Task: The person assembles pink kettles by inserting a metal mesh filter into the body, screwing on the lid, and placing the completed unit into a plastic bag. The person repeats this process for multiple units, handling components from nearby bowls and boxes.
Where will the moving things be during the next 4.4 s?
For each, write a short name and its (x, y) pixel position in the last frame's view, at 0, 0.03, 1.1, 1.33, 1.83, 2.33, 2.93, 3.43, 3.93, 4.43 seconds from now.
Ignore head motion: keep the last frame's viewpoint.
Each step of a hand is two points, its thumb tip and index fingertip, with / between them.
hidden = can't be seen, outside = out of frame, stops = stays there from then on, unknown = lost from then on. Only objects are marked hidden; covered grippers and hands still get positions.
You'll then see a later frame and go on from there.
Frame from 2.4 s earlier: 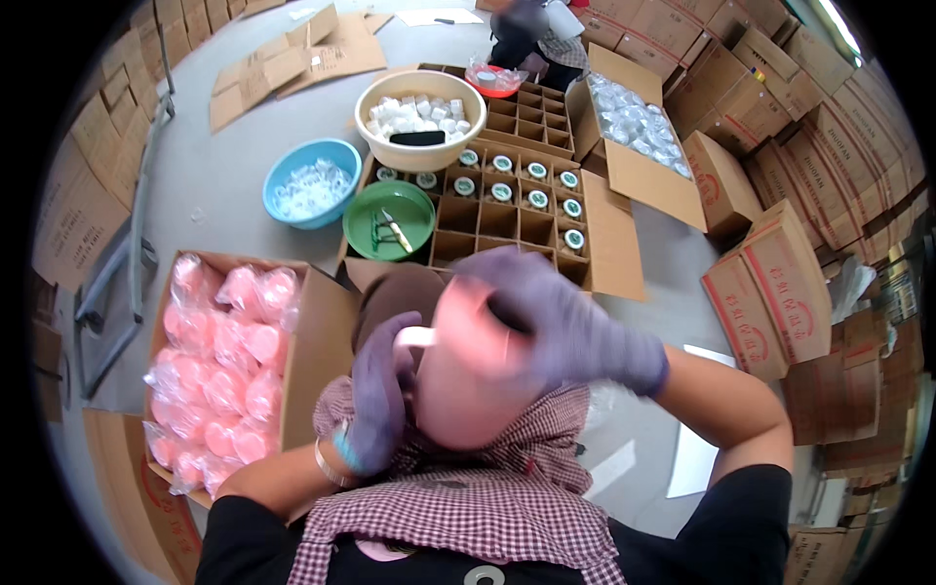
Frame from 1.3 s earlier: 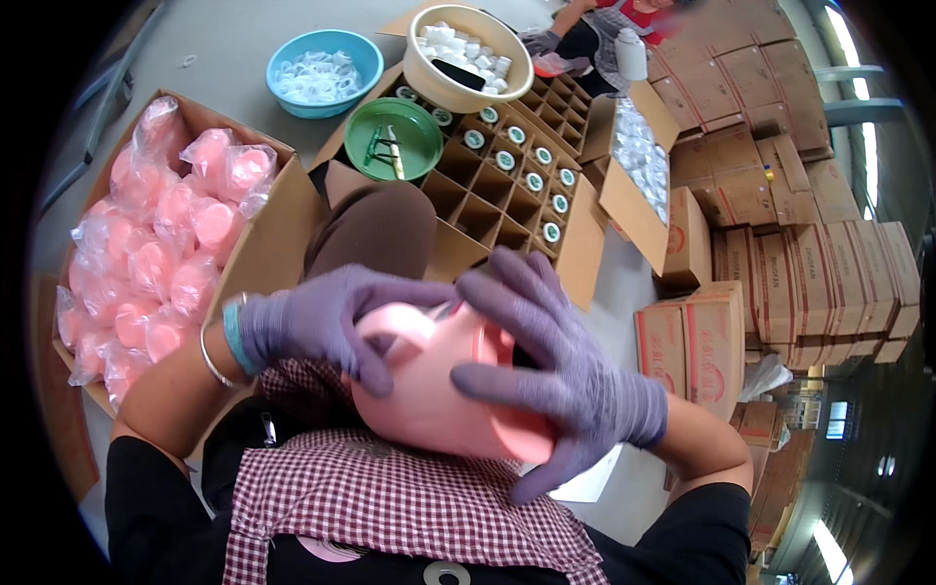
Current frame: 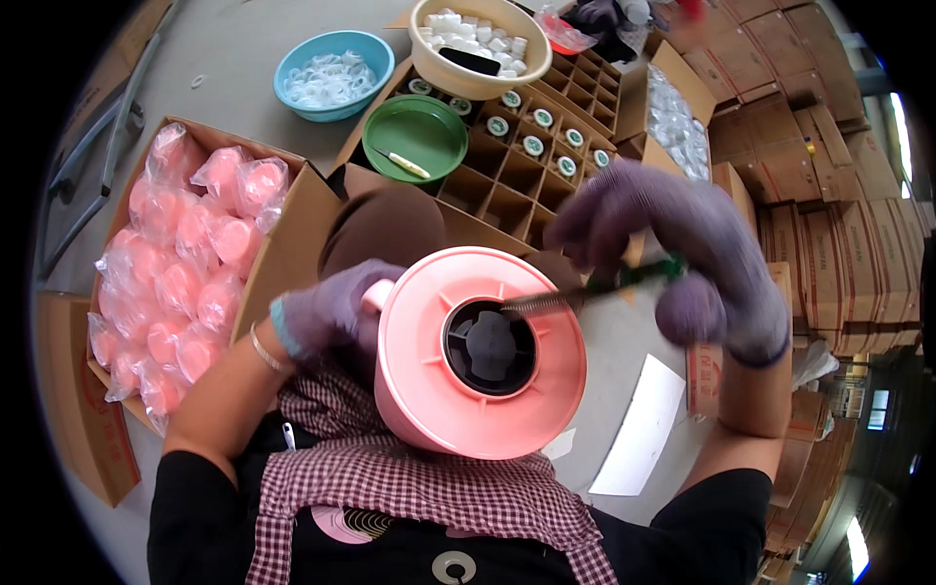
pink kettle: (465, 358) (471, 367) (480, 429) (479, 431) (422, 291) (491, 297) (491, 310) (478, 300) (496, 306) (496, 306)
green-handled pronged tool: (607, 287) (591, 339) (614, 410) (601, 414) (595, 149) (407, 148) stops
clear plastic bag: (173, 152) (173, 152) (173, 152) (173, 152) (173, 152) (173, 152) (172, 154) outside (535, 68) (519, 146)
left hand: (407, 346)/(436, 312) (414, 349)/(444, 315) (464, 402)/(524, 365) (448, 418)/(505, 349) (395, 272)/(383, 210) (521, 366)/(505, 350) (184, 183)/(163, 180) unknown
right hand: (622, 343)/(597, 250) (635, 428)/(616, 309) (598, 500)/(587, 501) (592, 500)/(566, 496) (603, 108)/(593, 108) (475, 90)/(454, 107) (510, 174)/(493, 200) (487, 188)/(474, 136) (552, 70)/(548, 71) (537, 222)/(542, 209)

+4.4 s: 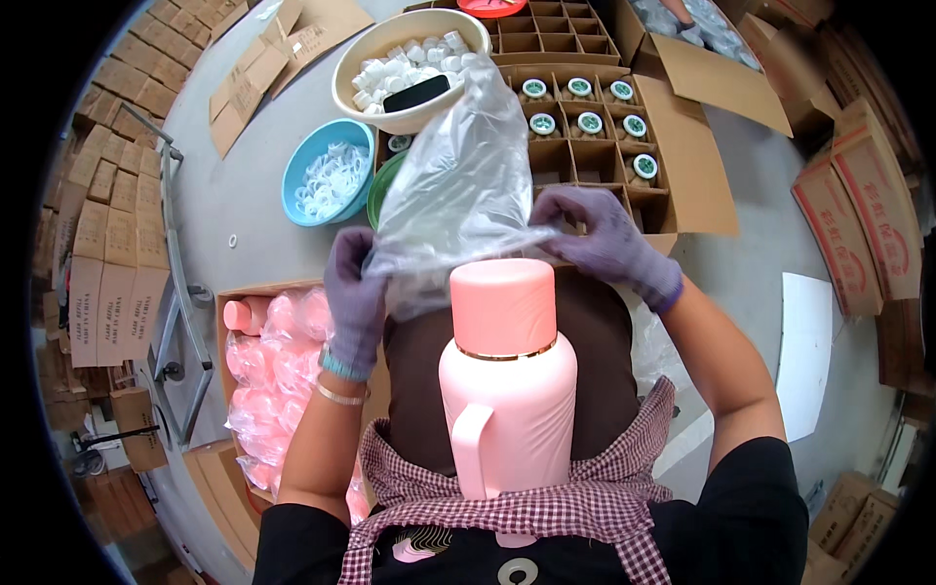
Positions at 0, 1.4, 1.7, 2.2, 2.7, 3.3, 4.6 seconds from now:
pink kettle: (507, 395) (203, 318) (246, 303) (275, 323) (255, 319) stops
pink kettle: (256, 316) (256, 316) (256, 316) (256, 316) (258, 308) (206, 327) (354, 403)
clear plastic bag: (456, 190) (204, 306) (249, 289) (274, 316) (254, 315) stops
pink cup lid: (237, 314) (237, 314) (237, 314) (237, 314) (248, 309) (172, 325) (437, 172)
left hand: (391, 259)/(374, 241) (228, 334)/(218, 334) (273, 309)/(264, 308) (318, 331)/(314, 332) (253, 328)/(253, 331) (200, 346)/(207, 337) (301, 409)/(318, 379)
right hand: (544, 246)/(542, 227) (513, 479)/(497, 461) (505, 464)/(495, 450) (492, 437)/(487, 429) (506, 426)/(504, 418) (509, 429)/(497, 410) (411, 180)/(440, 135)

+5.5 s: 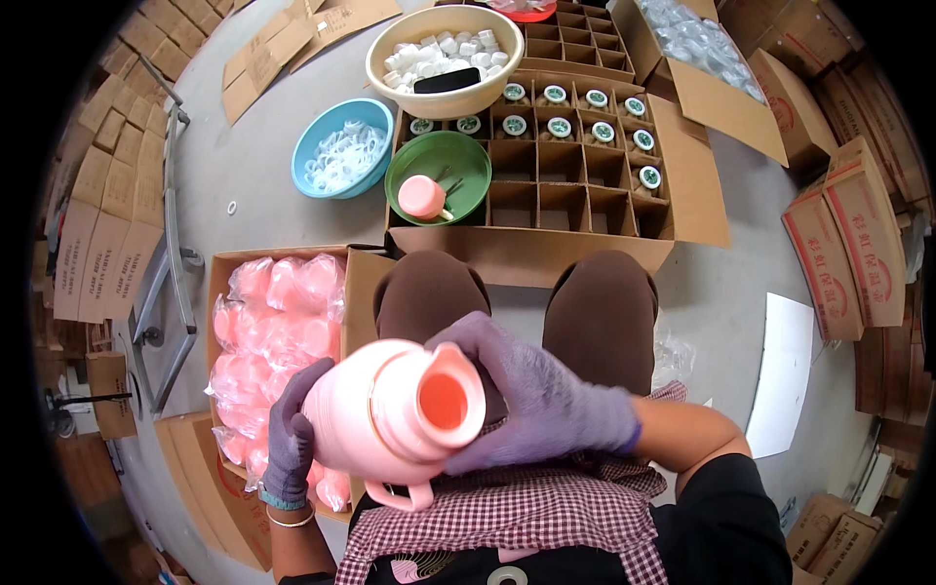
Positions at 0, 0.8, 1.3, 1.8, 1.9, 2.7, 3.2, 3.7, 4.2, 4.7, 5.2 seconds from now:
pink kettle: (383, 412) (354, 407) (362, 405) (393, 437) (402, 435) (427, 452) (429, 456) (427, 464) stops
small knife with pale yellow handle: (445, 214) (424, 219) (429, 202) (535, 258) (583, 368) (583, 455) (582, 439) (582, 433) (590, 432) (591, 432) (606, 424)
left hand: (302, 423)/(324, 364) (275, 390)/(312, 371) (277, 390)/(312, 367) (321, 399)/(340, 378) (343, 399)/(349, 382) (375, 439)/(371, 393) (382, 433)/(388, 396) (400, 454)/(412, 425) (397, 442)/(412, 411) (396, 442)/(410, 415) (385, 443)/(403, 415)
right hand: (450, 465)/(434, 356) (412, 218)/(440, 214) (439, 202)/(444, 195) (583, 281)/(550, 248) (625, 384)/(589, 344) (603, 462)/(579, 445) (599, 448)/(583, 425) (601, 431)/(584, 410) (593, 437)/(583, 417) (599, 436)/(592, 417) (595, 436)/(577, 418)

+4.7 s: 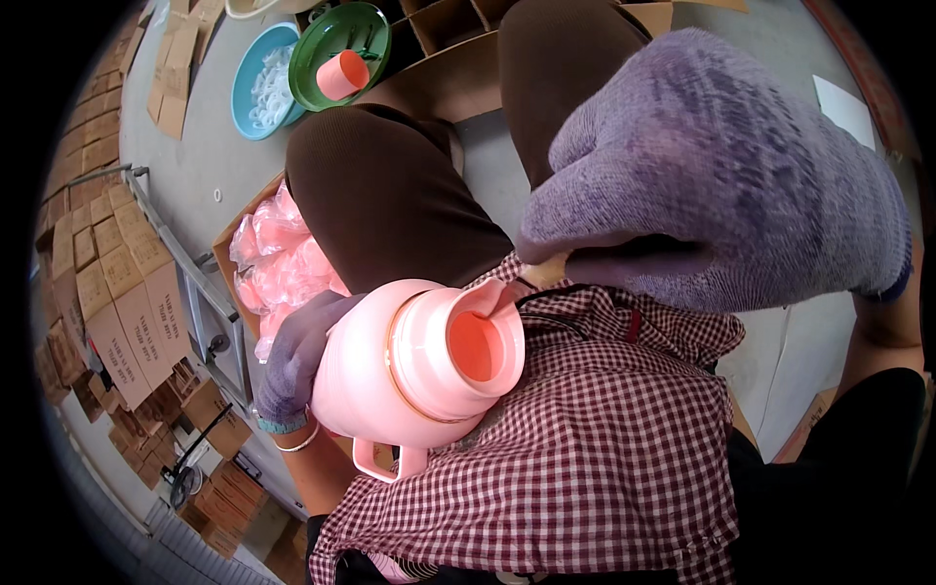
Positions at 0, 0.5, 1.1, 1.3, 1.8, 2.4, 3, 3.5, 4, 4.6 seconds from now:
pink kettle: (404, 363) (403, 364) (408, 361) (404, 357) (403, 364) (398, 362) (384, 383) (382, 384) (391, 373) (366, 403)
small knife with pale yellow handle: (540, 275) (551, 254) (572, 296) (569, 306) (565, 288) (530, 291) (413, 304) (417, 312) (421, 320) (431, 273)
left hand: (352, 342)/(370, 301) (350, 345)/(361, 305) (326, 342)/(359, 312) (335, 338)/(358, 306) (345, 346)/(353, 314) (346, 326)/(360, 306) (324, 347)/(338, 323) (332, 392)/(346, 371) (336, 334)/(353, 315) (335, 315)/(355, 297)
right hand: (580, 274)/(552, 241) (556, 281)/(510, 250) (599, 290)/(562, 265) (590, 311)/(563, 273) (600, 252)/(584, 234) (570, 293)/(551, 241) (422, 332)/(413, 277) (374, 298)/(363, 253) (421, 273)/(401, 232) (462, 249)/(437, 218)

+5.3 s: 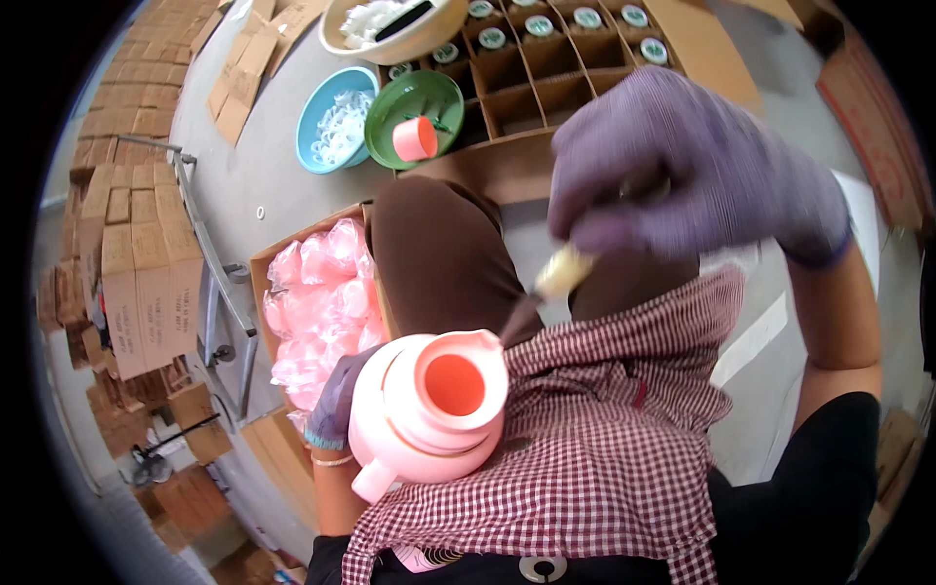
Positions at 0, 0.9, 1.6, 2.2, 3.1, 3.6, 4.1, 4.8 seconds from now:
pink kettle: (424, 409) (371, 319) (347, 164) (718, 33) (774, 117) (680, 193) (580, 304) (390, 434)
small knife with pale yellow handle: (556, 278) (419, 94) stops
round pink kettle base with black center: hidden (305, 357) (207, 236) (434, 85) (450, 88) (459, 91) stops
silver glass liner: (654, 51) (654, 51) (654, 51) (656, 38) (658, 16) (480, 276) (498, 352) (431, 379)
left hand: (374, 363)/(394, 356) (315, 373)/(318, 307) (253, 243)/(221, 159) (457, 68)/(406, 54) (654, 20)/outside (524, 337)/(408, 83) (488, 379)/(460, 332) (320, 332)/(373, 258)
right hand: (591, 256)/(578, 233) (435, 324)/(443, 218) (584, 27)/(529, 91) (811, 90)/(803, 78) (838, 197)/(822, 170) (872, 129)/(795, 75) (706, 205)/(680, 176) (400, 575)/(236, 529)

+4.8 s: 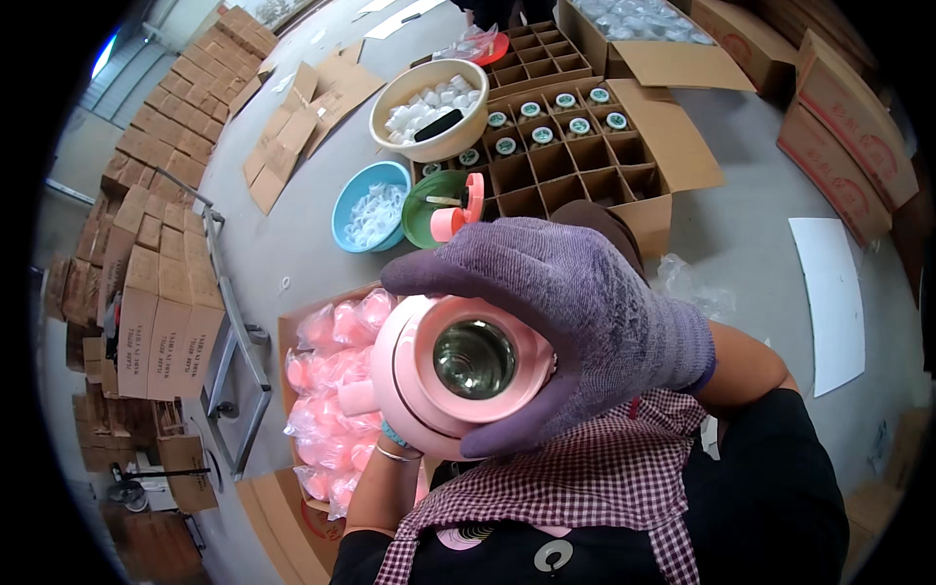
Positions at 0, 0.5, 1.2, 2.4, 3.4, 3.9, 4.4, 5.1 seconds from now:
pink kettle: (450, 373) (446, 385) (376, 351) (402, 290) (538, 281) (539, 290) stops
round pink kettle base with black center: (474, 197) (474, 197) (474, 197) (474, 197) (472, 188) (461, 141) (473, 150) (448, 189)
silver glass liner: (472, 360) (477, 379) (402, 331) hidden (515, 246) (524, 243) stops
left hand: (384, 340)/(423, 298) (348, 361)/(407, 326) (323, 381)/(333, 362) (328, 332)/(346, 302) (483, 194)/(461, 172) (427, 144)/(427, 118) (500, 200)/(464, 128) (461, 223)/(432, 167)
right hand: (466, 429)/(412, 290) (499, 437)/(417, 346) (430, 143)/(410, 140) (422, 219)/(411, 177) (532, 241)/(522, 223) (527, 169)/(510, 122) (464, 168)/(446, 115) (464, 127)/(462, 152)

